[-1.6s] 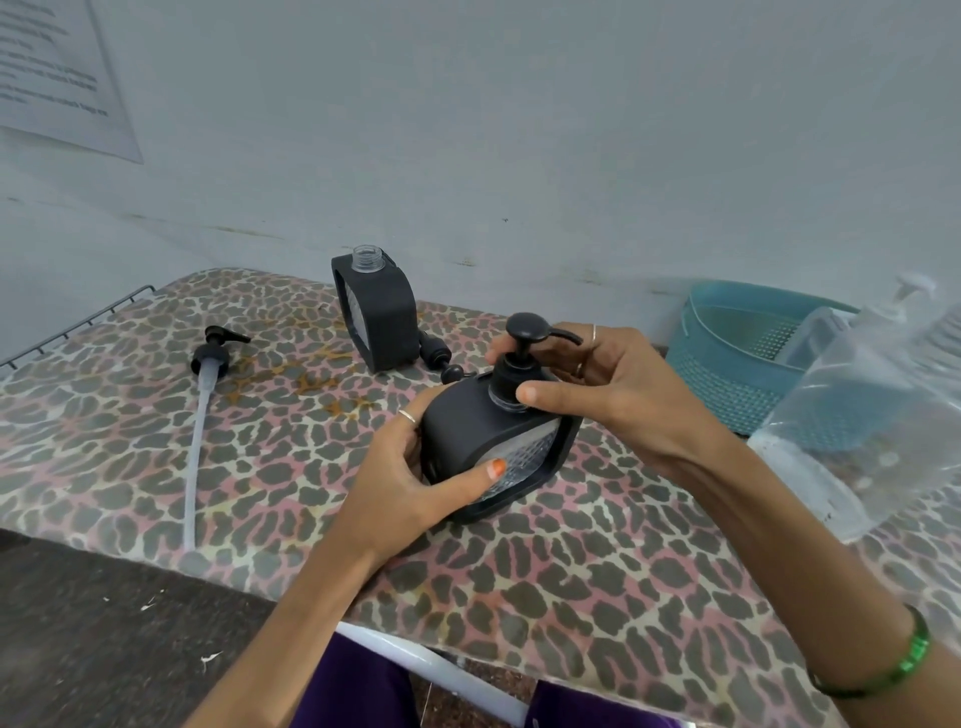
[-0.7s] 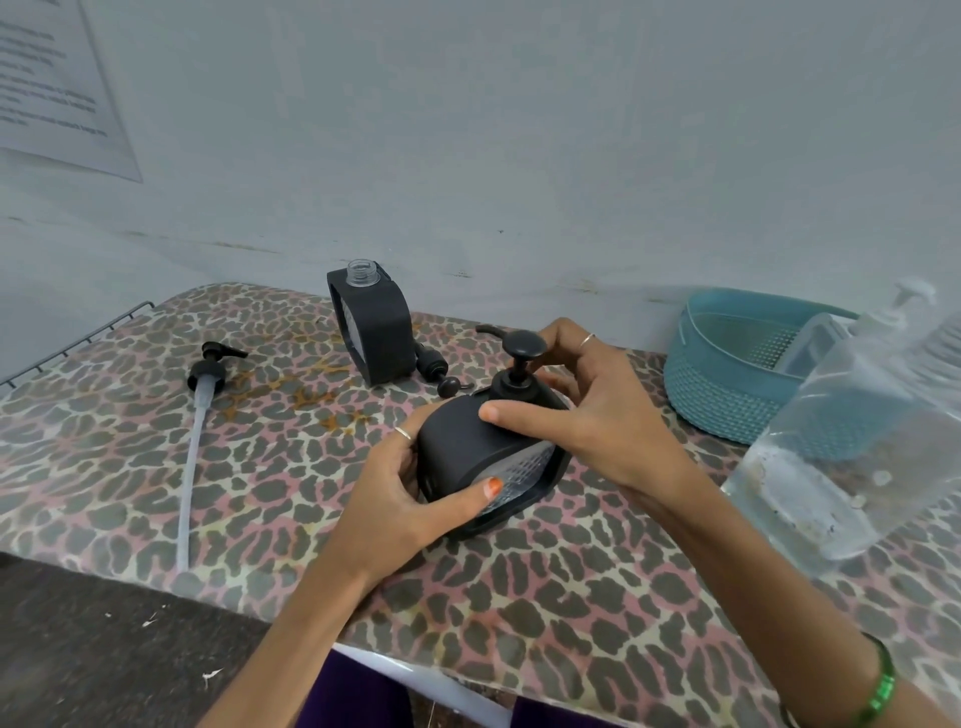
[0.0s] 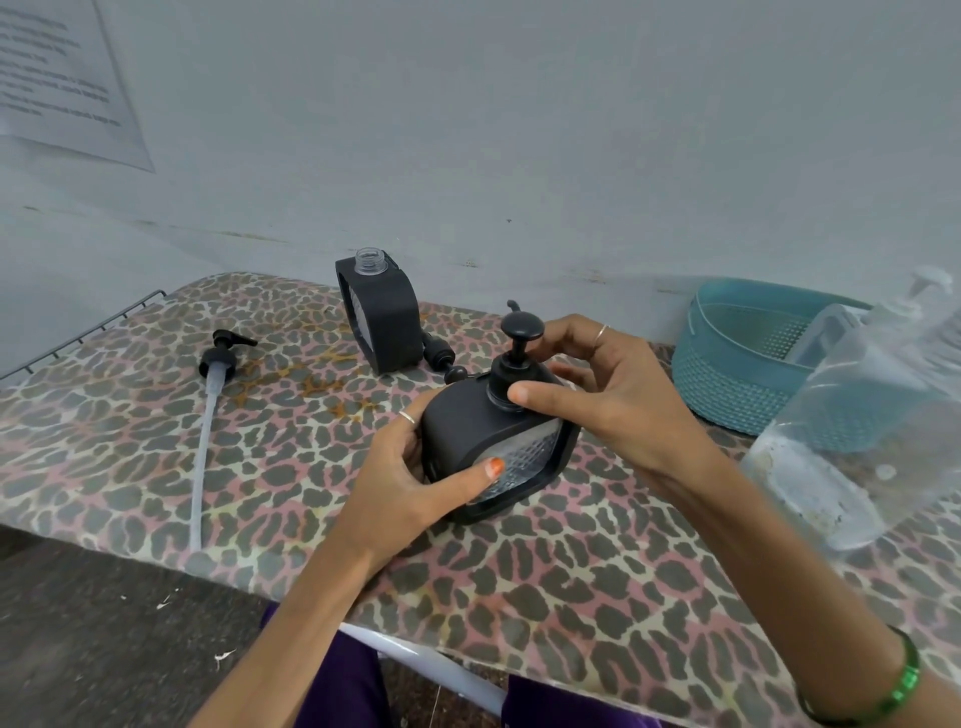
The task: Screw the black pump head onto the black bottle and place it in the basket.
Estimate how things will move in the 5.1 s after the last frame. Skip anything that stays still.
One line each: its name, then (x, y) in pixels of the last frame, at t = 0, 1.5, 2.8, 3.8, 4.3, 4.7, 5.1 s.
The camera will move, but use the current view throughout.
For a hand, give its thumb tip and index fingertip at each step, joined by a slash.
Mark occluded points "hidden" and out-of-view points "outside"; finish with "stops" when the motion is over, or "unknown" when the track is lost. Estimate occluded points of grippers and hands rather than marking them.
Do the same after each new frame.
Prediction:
black square bottle: (499, 447) (493, 454) (512, 435) (917, 213) (812, 302) (774, 322) (780, 316)
black pump head: (517, 353) (528, 360) (533, 354) outside (874, 230) (824, 264) (829, 262)
left hand: (506, 475)/(482, 399) (516, 470)/(489, 394) (508, 451)/(480, 389) (592, 471)/(556, 429) (598, 473)/(556, 434) stops
right hand: (511, 392)/(517, 354) (490, 386)/(508, 341) (543, 426)/(527, 368) (932, 186)/outside (807, 283)/(850, 289) (803, 297)/(838, 283) (792, 306)/(836, 281)

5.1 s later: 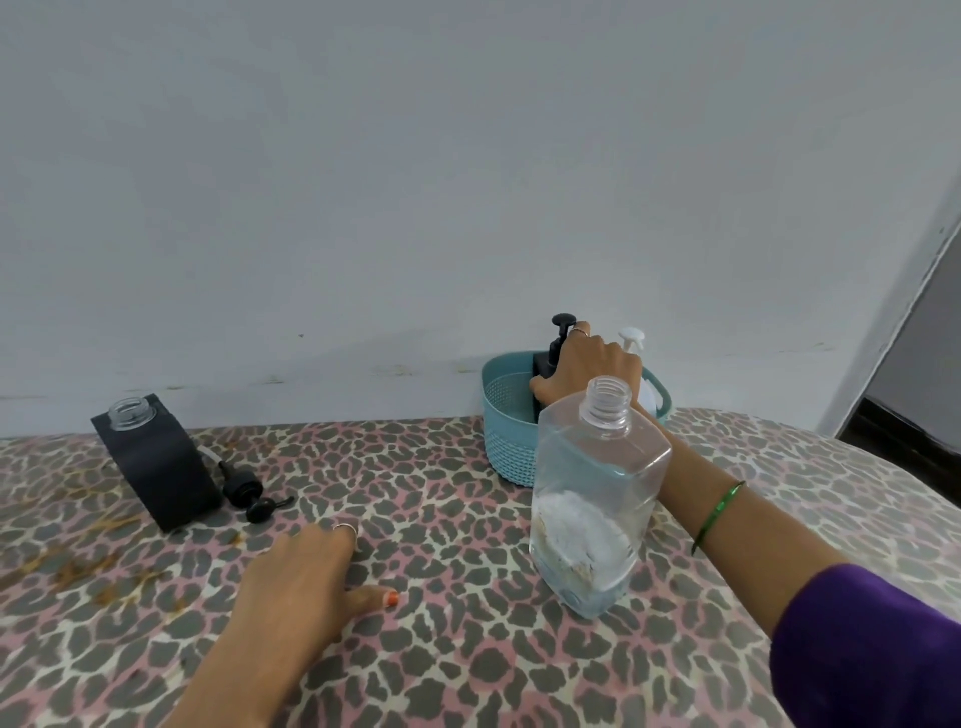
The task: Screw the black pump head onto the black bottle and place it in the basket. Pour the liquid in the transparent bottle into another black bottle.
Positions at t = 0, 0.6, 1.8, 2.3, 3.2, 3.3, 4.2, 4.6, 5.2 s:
black square bottle: (547, 381) (552, 392) (542, 415) stops
black square bottle: (156, 464) (156, 464) (156, 464) (156, 450) (228, 535) (256, 561) (284, 575) stops
large transparent bottle: (595, 498) (595, 498) (469, 474) (421, 486) (423, 485) (425, 482) (385, 455) (393, 448) (401, 431)
left hand: (410, 584)/(364, 549) (407, 585)/(359, 550) (382, 575)/(337, 550) (208, 452)/(58, 439) (202, 570)/(155, 505) (218, 609)/(182, 530) (246, 623)/(205, 547) (238, 631)/(205, 545) (239, 632)/(208, 544)
right hand: (556, 369)/(580, 344) (548, 365)/(583, 383) (432, 508)/(459, 432) (380, 523)/(419, 442) (377, 542)/(422, 443) (378, 537)/(420, 447) (402, 518)/(378, 394) (416, 493)/(366, 387) (423, 483)/(358, 377)

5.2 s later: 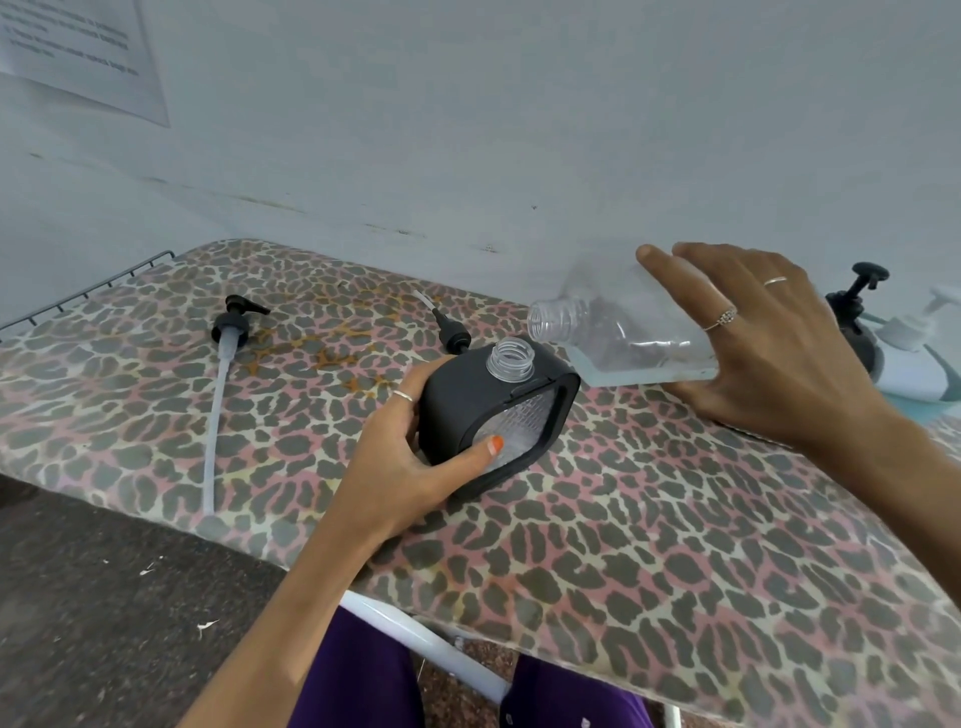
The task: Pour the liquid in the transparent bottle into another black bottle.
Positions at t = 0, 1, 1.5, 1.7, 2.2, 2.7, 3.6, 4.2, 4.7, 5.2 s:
large transparent bottle: (673, 318) (680, 312) (685, 308) (690, 305) (702, 298) (710, 290) (718, 281) (721, 280) stops
left hand: (500, 445)/(480, 364) (506, 444)/(482, 366) (503, 442)/(484, 365) (495, 429)/(482, 363) (488, 421)/(482, 363) (478, 411)/(484, 362) (483, 410)/(482, 363) (475, 409)/(483, 366) stops
right hand: (662, 381)/(651, 248) (670, 367)/(641, 244) (672, 365)/(645, 239) (676, 366)/(648, 236) (689, 351)/(661, 227) (693, 348)/(668, 215) (704, 337)/(672, 205) (712, 335)/(673, 203) stops

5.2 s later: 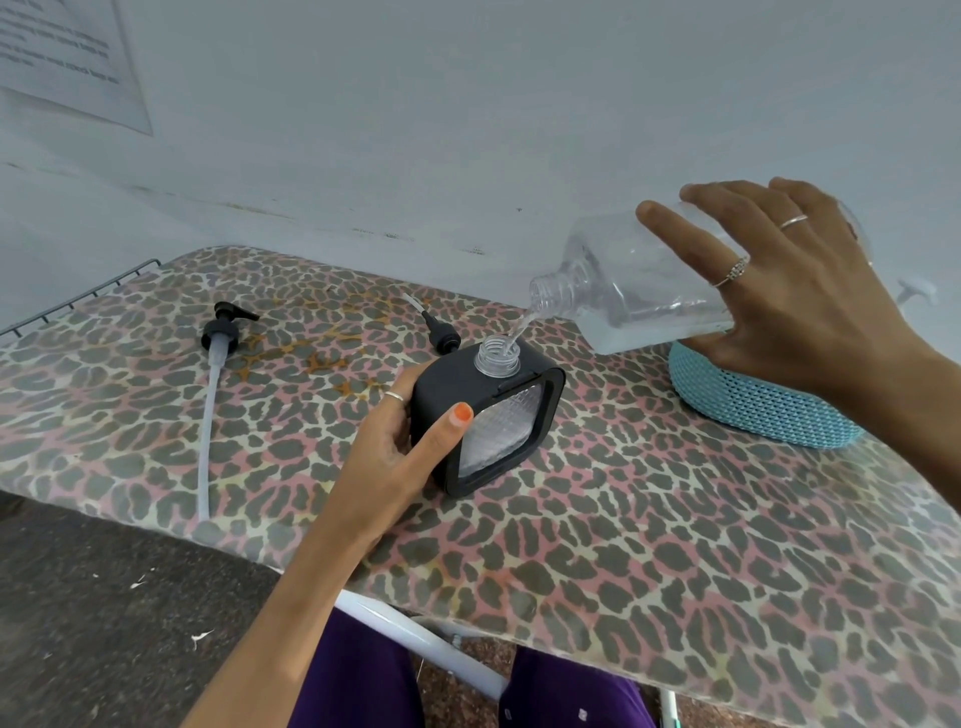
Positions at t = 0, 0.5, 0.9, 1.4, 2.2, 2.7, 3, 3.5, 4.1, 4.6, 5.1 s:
large transparent bottle: (703, 273) (703, 271) (708, 269) (709, 267) (708, 261) (710, 253) (710, 251) (708, 249) (705, 246) (704, 238) (692, 223)
right hand: (693, 329)/(653, 199) (687, 322)/(654, 197) (689, 316)/(655, 198) (689, 316)/(658, 191) (687, 309)/(657, 189) (680, 294)/(660, 182) (681, 293)/(658, 178) (678, 283)/(655, 177) (667, 269)/(645, 179) (681, 263)/(633, 178) (684, 262)/(607, 180)

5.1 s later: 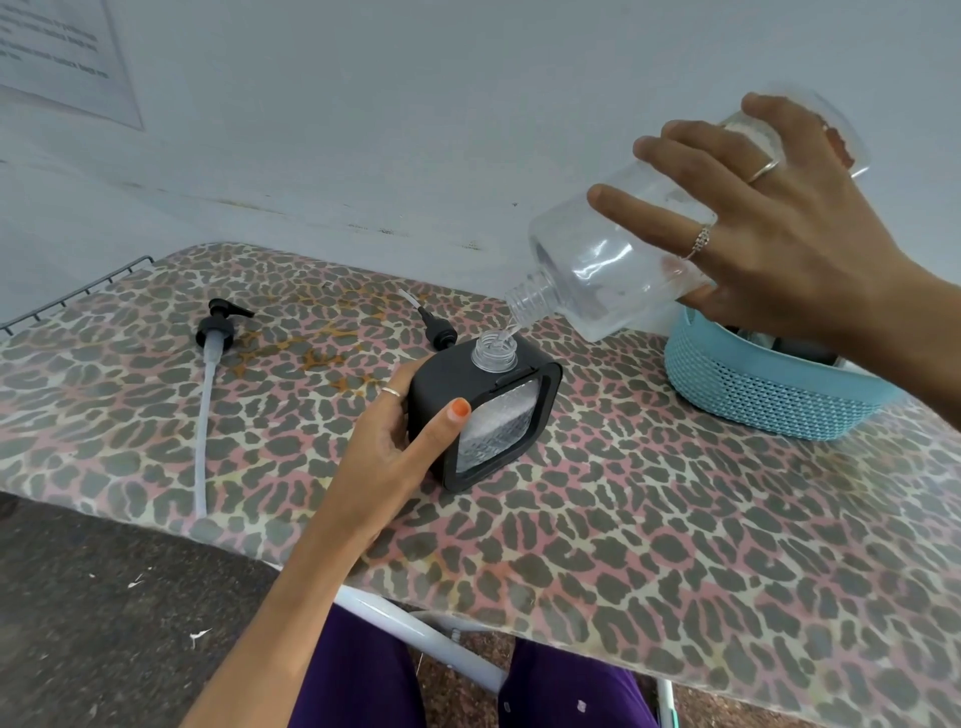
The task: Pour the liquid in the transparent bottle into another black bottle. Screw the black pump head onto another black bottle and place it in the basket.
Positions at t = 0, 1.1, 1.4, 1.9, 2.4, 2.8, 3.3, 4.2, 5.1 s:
black square bottle: (485, 411) (485, 412) (486, 412) (485, 412) (485, 412) (484, 412) (484, 413) (492, 413) (374, 402)
large transparent bottle: (688, 216) (680, 161) (677, 154) (666, 153) (653, 161) (647, 168) (667, 270) (674, 345) (665, 345)
left hand: (462, 403)/(469, 359) (470, 400)/(469, 357) (470, 400)/(470, 359) (470, 399)/(468, 361) (471, 400)/(469, 357) (475, 399)/(470, 355) (489, 430)/(469, 363) (492, 433)/(476, 363) (370, 395)/(341, 345)
right hand: (680, 255)/(603, 173) (671, 184)/(584, 134) (666, 171)/(577, 128) (669, 145)/(568, 138) (667, 135)/(552, 148) (662, 158)/(550, 167) (677, 293)/(610, 209) (624, 361)/(693, 297) (558, 370)/(548, 317)

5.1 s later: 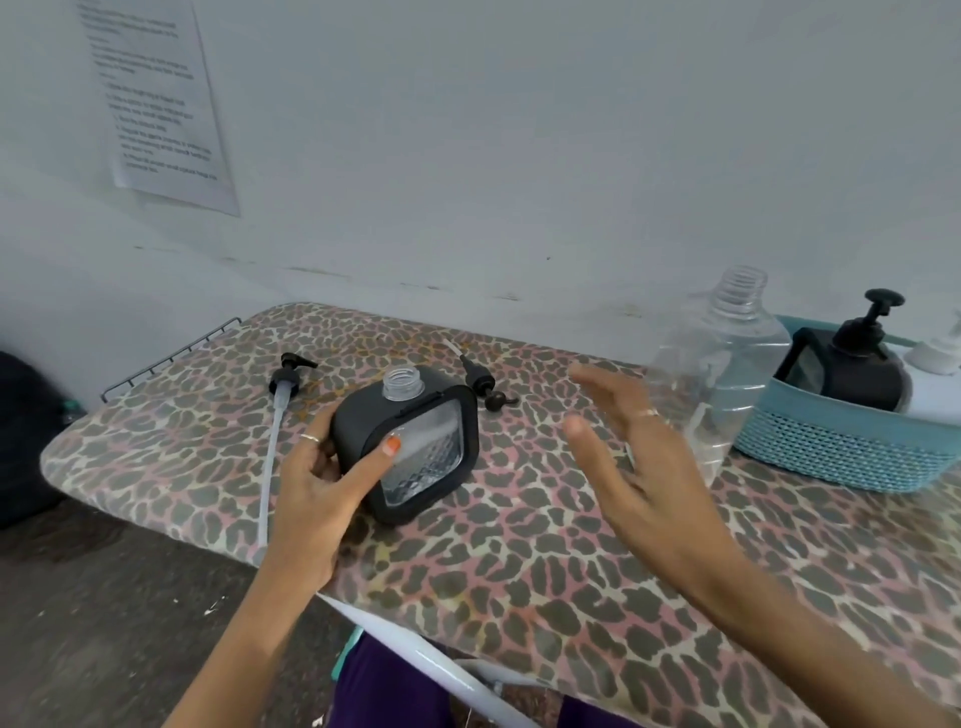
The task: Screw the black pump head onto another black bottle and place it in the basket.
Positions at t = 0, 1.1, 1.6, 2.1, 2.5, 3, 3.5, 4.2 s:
black pump head: (480, 380) (501, 208) (422, 278) (397, 363) (398, 372) stops
right hand: (566, 417)/(561, 368) (498, 214)/(490, 201) (412, 292)/(405, 264) (387, 387)/(378, 351) (386, 402)/(381, 357) (402, 387)/(399, 359) (388, 393)/(374, 344) (386, 398)/(397, 363)

